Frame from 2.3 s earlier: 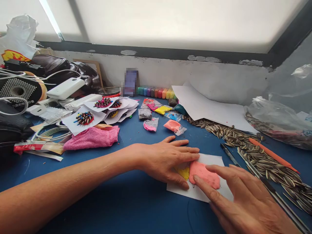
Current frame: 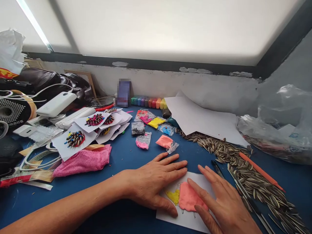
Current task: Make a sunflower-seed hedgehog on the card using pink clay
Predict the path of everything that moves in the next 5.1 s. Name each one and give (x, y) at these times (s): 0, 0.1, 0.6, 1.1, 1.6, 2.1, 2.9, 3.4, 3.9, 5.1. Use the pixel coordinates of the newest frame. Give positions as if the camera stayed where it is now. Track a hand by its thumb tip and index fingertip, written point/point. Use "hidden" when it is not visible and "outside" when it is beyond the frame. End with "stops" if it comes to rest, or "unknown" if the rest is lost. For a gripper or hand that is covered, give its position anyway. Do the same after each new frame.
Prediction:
right hand: (196, 203)/(189, 182) (195, 204)/(188, 183) (196, 205)/(190, 186) (202, 203)/(194, 183) (205, 223)/(197, 185) (208, 227)/(202, 187) (220, 199)/(210, 176) (218, 188)/(206, 174) (219, 201)/(205, 183) (211, 213)/(202, 187)

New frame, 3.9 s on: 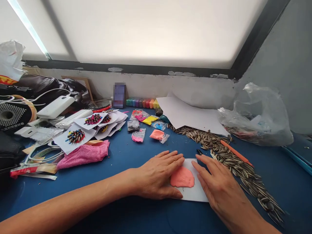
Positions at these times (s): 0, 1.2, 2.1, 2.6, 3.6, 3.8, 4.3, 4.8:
right hand: (200, 175)/(191, 164) (194, 184)/(188, 166) (193, 187)/(191, 169) (189, 197)/(186, 173) (190, 197)/(190, 174) (192, 197)/(190, 174) (188, 202)/(193, 175) (190, 192)/(189, 169)

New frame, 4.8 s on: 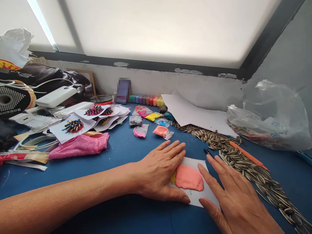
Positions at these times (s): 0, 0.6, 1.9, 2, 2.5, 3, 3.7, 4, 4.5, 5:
left hand: (192, 206)/(188, 154) (190, 203)/(184, 151) (184, 202)/(184, 152) (183, 205)/(184, 153) (183, 211)/(185, 152) (184, 210)/(184, 153) (182, 215)/(193, 157) unknown
right hand: (199, 195)/(198, 168) (194, 179)/(184, 170) (188, 196)/(178, 179) (185, 195)/(176, 177) (190, 209)/(182, 189) (197, 194)/(187, 186) (189, 214)/(178, 189) (187, 216)/(177, 186) (186, 216)/(177, 188) (193, 212)/(182, 185)

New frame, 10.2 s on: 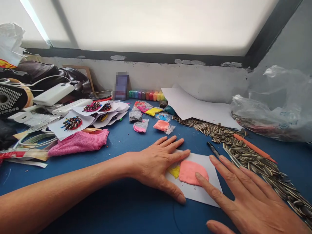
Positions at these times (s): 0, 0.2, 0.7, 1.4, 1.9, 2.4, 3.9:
flattened pink clay: (194, 173) (193, 173) (193, 174) (194, 173) (195, 175) (194, 176) (200, 181)
small bag of salmon-pink clay: (163, 127) (163, 127) (163, 127) (163, 127) (163, 127) (163, 127) (209, 150)
right hand: (207, 216)/(197, 175) (205, 223)/(195, 181) (212, 217)/(202, 178) (215, 214)/(203, 176) (201, 193)/(193, 163) (187, 183)/(185, 159) (222, 150)/(215, 164)

